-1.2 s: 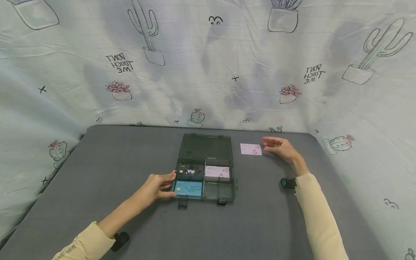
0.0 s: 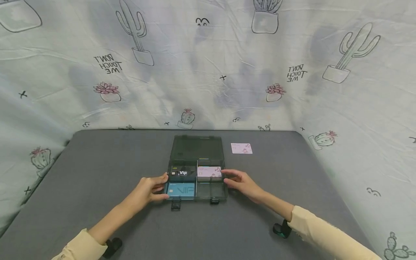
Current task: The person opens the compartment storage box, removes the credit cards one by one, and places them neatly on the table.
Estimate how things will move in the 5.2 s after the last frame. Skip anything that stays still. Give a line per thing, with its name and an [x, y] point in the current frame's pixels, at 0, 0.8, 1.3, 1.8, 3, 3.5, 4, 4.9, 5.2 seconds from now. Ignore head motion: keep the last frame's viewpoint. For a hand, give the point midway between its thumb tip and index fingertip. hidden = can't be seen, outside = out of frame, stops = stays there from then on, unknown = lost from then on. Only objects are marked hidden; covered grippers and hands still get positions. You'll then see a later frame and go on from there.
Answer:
right hand: [221, 177] [215, 171] [215, 173] [216, 175] [208, 164] [210, 172] [212, 172] [217, 170] [218, 171]

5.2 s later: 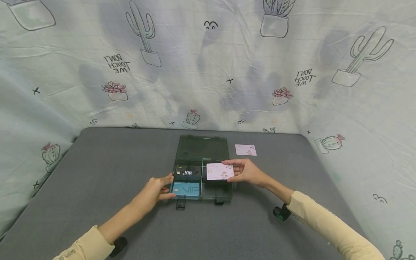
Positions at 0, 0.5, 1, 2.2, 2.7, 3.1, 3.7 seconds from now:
pink floral card: [220, 171] [225, 173] [234, 177] [262, 169] [271, 166] [273, 162] [277, 157]
right hand: [223, 174] [228, 175] [238, 178] [265, 171] [275, 167] [277, 164] [280, 159]

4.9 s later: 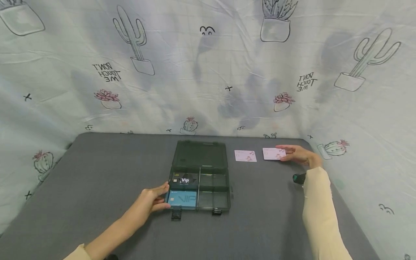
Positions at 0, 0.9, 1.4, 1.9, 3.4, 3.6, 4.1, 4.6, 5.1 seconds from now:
right hand: [278, 154] [276, 156] [277, 154] [278, 152] [276, 154] [276, 154] [277, 154] [282, 154] [291, 153]

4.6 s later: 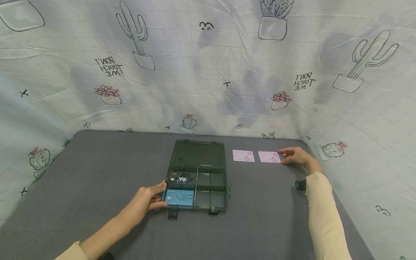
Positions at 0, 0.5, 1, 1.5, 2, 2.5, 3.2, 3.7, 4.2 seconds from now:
right hand: [279, 158] [289, 157] [296, 163] [275, 176] [236, 190] [205, 200] [190, 198] [185, 197] [184, 197]

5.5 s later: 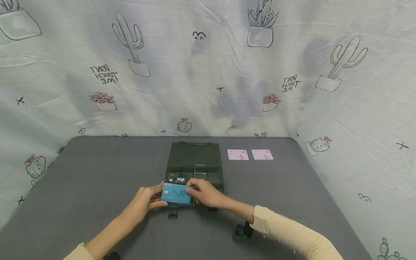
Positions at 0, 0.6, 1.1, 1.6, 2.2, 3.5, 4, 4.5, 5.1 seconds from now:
blue VIP card: [177, 194] [178, 196] [179, 195] [180, 194] [188, 198] [202, 202] [208, 202] [214, 202] [225, 196]
right hand: [182, 193] [177, 199] [179, 195] [180, 196] [190, 199] [204, 203] [210, 202] [216, 203] [228, 197]

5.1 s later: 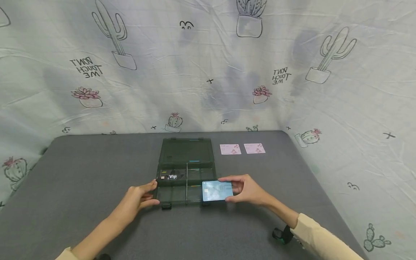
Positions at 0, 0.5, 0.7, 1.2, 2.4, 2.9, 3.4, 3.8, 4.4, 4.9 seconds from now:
blue VIP card: [218, 191] [228, 183] [233, 180] [238, 177] [237, 167] [236, 168] [235, 166] [235, 164] [235, 166] [237, 169]
right hand: [220, 192] [231, 186] [236, 182] [241, 179] [239, 168] [238, 169] [238, 166] [238, 165] [239, 167] [242, 170]

